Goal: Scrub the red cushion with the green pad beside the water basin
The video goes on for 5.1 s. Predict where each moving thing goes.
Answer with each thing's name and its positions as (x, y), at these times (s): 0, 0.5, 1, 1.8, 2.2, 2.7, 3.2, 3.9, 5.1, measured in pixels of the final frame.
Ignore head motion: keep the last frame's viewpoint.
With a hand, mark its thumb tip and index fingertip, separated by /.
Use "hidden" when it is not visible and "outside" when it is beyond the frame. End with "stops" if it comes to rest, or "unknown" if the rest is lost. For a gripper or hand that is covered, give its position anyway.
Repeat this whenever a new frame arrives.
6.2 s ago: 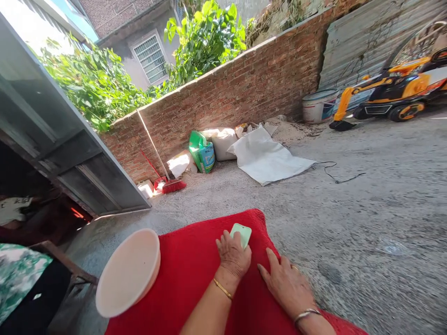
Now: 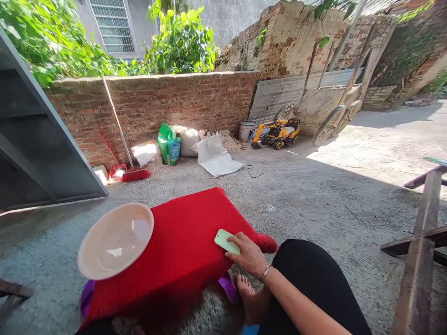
light green scrubbing pad: (228, 242) (242, 239) (235, 217) (253, 219) (209, 235) (226, 218) (244, 213) (241, 210) (235, 214)
right hand: (229, 251)/(227, 241) (243, 248)/(241, 241) (235, 225)/(234, 220) (249, 224)/(249, 220) (217, 241)/(209, 233) (227, 226)/(225, 220) (240, 216)/(241, 214) (237, 213)/(238, 211) (233, 218)/(234, 215)

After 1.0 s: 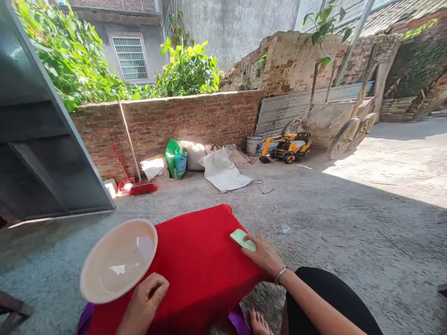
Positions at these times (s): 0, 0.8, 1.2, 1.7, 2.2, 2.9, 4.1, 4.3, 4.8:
light green scrubbing pad: (243, 240) (264, 243) (215, 259) (233, 241) (254, 235) (250, 232) (244, 236) (220, 241) (237, 235)
left hand: (166, 284)/(167, 278) (170, 291)/(174, 273) (177, 301)/(176, 276) (181, 323)/(181, 281) (182, 323)/(181, 280) (183, 321)/(180, 280) (184, 318)/(180, 277) (181, 315)/(175, 277) (157, 298)/(160, 278)
right hand: (244, 249)/(242, 243) (260, 249)/(260, 244) (223, 267)/(215, 257) (235, 249)/(232, 242) (248, 238)/(250, 236) (246, 236)/(247, 233) (241, 241)/(242, 237) (221, 249)/(219, 244) (236, 241)/(236, 237)

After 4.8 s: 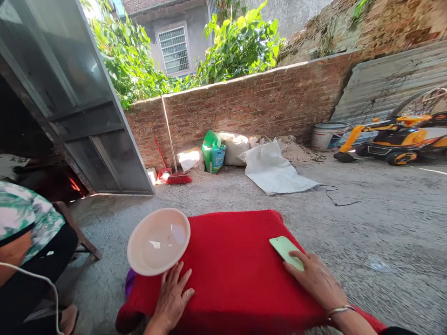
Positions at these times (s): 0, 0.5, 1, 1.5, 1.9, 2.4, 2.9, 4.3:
light green scrubbing pad: (288, 253) (269, 263) (260, 253) (293, 242) (259, 235) (276, 233) (253, 240) (253, 229)
left hand: (186, 287)/(190, 270) (185, 281)/(188, 269) (185, 281)/(188, 270) (184, 282)/(188, 271) (181, 280)/(185, 270) (178, 277)/(182, 268) (180, 278)/(184, 270) (186, 285)/(190, 271)
right hand: (286, 260)/(286, 255) (273, 272)/(271, 264) (261, 262)/(260, 255) (291, 248)/(292, 245) (262, 244)/(261, 239) (275, 240)/(274, 236) (258, 250)/(256, 246) (255, 236)/(253, 233)

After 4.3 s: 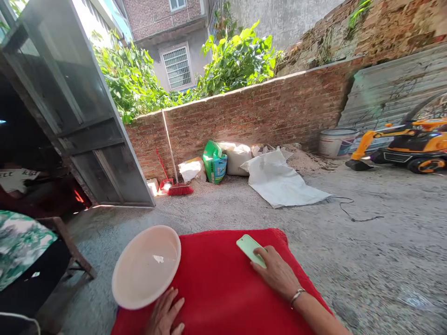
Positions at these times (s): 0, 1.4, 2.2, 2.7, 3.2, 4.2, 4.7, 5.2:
light green scrubbing pad: (252, 251) (296, 244) (230, 239) (198, 237) (284, 232) (232, 243) (208, 249) (314, 256)
right hand: (255, 260)/(253, 256) (288, 246)/(293, 247) unknown

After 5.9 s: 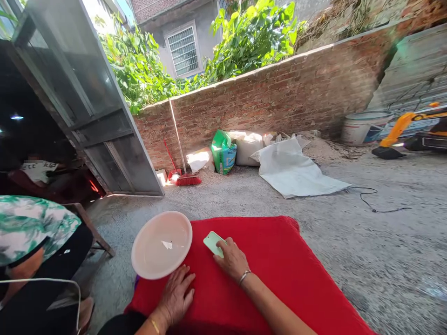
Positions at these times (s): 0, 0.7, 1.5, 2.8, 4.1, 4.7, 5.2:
light green scrubbing pad: (214, 245) (291, 251) (329, 268) (266, 284) (288, 292) (333, 296) (220, 311)
right hand: (219, 255)/(217, 247) (291, 259)/(293, 255) (317, 277)/(315, 271) (278, 304)/(271, 292) (304, 317)/(292, 299) (341, 312)/(330, 300) outside/(222, 315)

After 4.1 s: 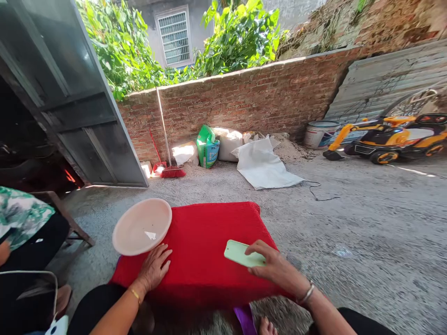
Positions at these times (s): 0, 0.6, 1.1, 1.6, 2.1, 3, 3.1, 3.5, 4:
light green scrubbing pad: (244, 254) (274, 253) (193, 274) (236, 261) (232, 275) (225, 260) (224, 259) (190, 259) (218, 247)
left hand: (165, 260)/(172, 251) (166, 260)/(172, 251) (167, 260)/(173, 251) (167, 261)/(173, 251) (168, 261)/(174, 251) (170, 257)/(178, 256) (166, 256)/(174, 257) (168, 281)/(164, 261) (169, 282)/(165, 257)
right hand: (253, 269)/(247, 259) (277, 263)/(272, 257) (204, 290)/(195, 277) (245, 275)/(237, 265) (247, 291)/(236, 279) unknown

